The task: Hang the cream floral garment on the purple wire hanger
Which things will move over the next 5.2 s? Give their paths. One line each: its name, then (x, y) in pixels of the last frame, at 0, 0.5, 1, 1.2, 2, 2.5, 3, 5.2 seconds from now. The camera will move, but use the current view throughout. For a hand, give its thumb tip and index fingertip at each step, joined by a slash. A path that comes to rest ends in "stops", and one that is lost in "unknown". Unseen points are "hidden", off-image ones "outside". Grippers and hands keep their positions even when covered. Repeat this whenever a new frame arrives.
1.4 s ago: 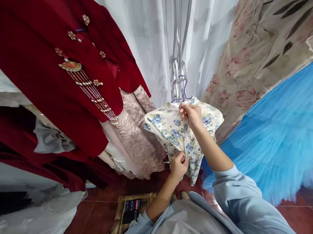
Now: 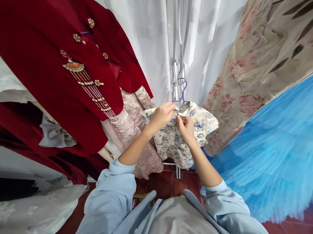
cream garment with blue floral print: (177, 138) (172, 134) (174, 170) (186, 171) (198, 161) (188, 152) (188, 148) (168, 164)
purple wire hanger: (180, 103) (180, 103) (180, 103) (180, 103) (180, 103) (180, 103) (193, 108) hidden
left hand: (173, 108)/(177, 111) (135, 110)/(137, 114) (185, 148)/(187, 149) (192, 159)/(190, 157) (160, 136)/(163, 137) (173, 125)/(172, 127) (175, 130)/(175, 131) unknown
right hand: (176, 118)/(177, 123) (174, 142)/(178, 148) (178, 159)/(178, 155) (200, 155)/(200, 159) (222, 147)/(221, 150) (211, 123)/(209, 127) (192, 119)/(190, 123) (180, 132)/(177, 128)

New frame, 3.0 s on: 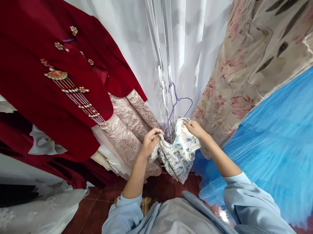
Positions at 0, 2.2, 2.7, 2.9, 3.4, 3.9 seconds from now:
cream garment with blue floral print: (178, 153) (150, 173) (168, 149) (169, 142) (167, 145) (171, 141)
right hand: (183, 122)/(182, 126) (165, 139)/(163, 134) (191, 154)/(189, 154) (182, 153)/(185, 152) (174, 154)/(177, 158) (168, 160)/(172, 164)

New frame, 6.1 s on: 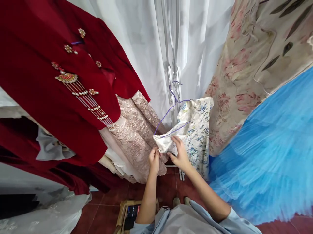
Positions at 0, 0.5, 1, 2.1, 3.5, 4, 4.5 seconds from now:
cream garment with blue floral print: (192, 135) (192, 143) (200, 185) (176, 141) (187, 178) (178, 137) (175, 138)
left hand: (159, 149)/(161, 149) (173, 156)/(174, 159) (204, 179)/(201, 168) (141, 140)/(142, 139) unknown
right hand: (171, 153)/(171, 139) (179, 167)/(175, 165) (207, 176)/(208, 179) (189, 112)/(192, 114) (187, 181)/(173, 167) (191, 177)/(185, 164) (189, 156)/(187, 154)

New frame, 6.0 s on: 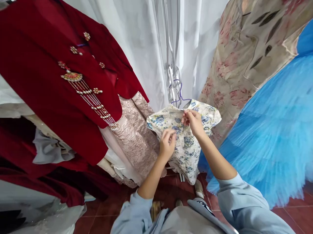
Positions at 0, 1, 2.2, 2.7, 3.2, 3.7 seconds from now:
cream garment with blue floral print: (184, 136) (175, 127) (207, 166) (207, 148) (187, 139) (181, 127)
purple wire hanger: (180, 103) (180, 103) (180, 103) (180, 103) (180, 103) (173, 108)
left hand: (177, 134)/(179, 132) (137, 107)/(137, 110) (210, 184)/(206, 163) (179, 156)/(182, 152) (163, 148)/(158, 150) (140, 114)/(142, 112)
right hand: (184, 108)/(184, 115) (176, 139)/(180, 145) (211, 146)/(202, 145) (221, 124)/(213, 132) (193, 104)/(185, 112) (192, 108)/(191, 115)

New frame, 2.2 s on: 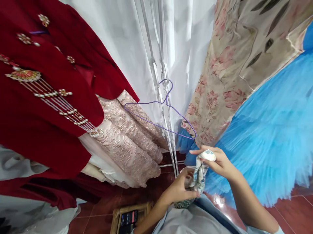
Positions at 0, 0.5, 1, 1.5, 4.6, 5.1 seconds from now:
cream garment with blue floral print: (197, 179) (197, 156) (176, 148) (171, 132) (161, 151) (168, 143)
purple wire hanger: (162, 117) (162, 117) (162, 117) (161, 111) (163, 102) (163, 102)
left hand: (200, 196)/(196, 172) (169, 163)/(172, 159) (149, 158)/(144, 159) (125, 118)/(128, 115) unknown
right hand: (200, 159)/(191, 156) (213, 132)/(204, 138) (182, 109)/(174, 116) (181, 113)/(181, 120) (165, 108)/(166, 110) (169, 110)/(173, 113)

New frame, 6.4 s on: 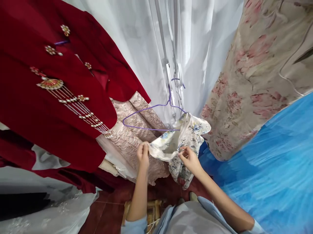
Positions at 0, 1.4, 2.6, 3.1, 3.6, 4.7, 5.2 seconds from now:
cream garment with blue floral print: (183, 143) (181, 143) (135, 217) (159, 151) (167, 147) (199, 140) (189, 146)
purple wire hanger: (161, 117) (166, 114) hidden hidden (186, 111) stops
left hand: (146, 143)/(149, 146) (131, 132)/(135, 130) unknown
right hand: (178, 155)/(179, 151) (197, 119)/(200, 125) (144, 228)/(134, 193) (166, 215)/(159, 200) (175, 158)/(177, 155) (192, 154)/(193, 157) (190, 113)/(191, 121)

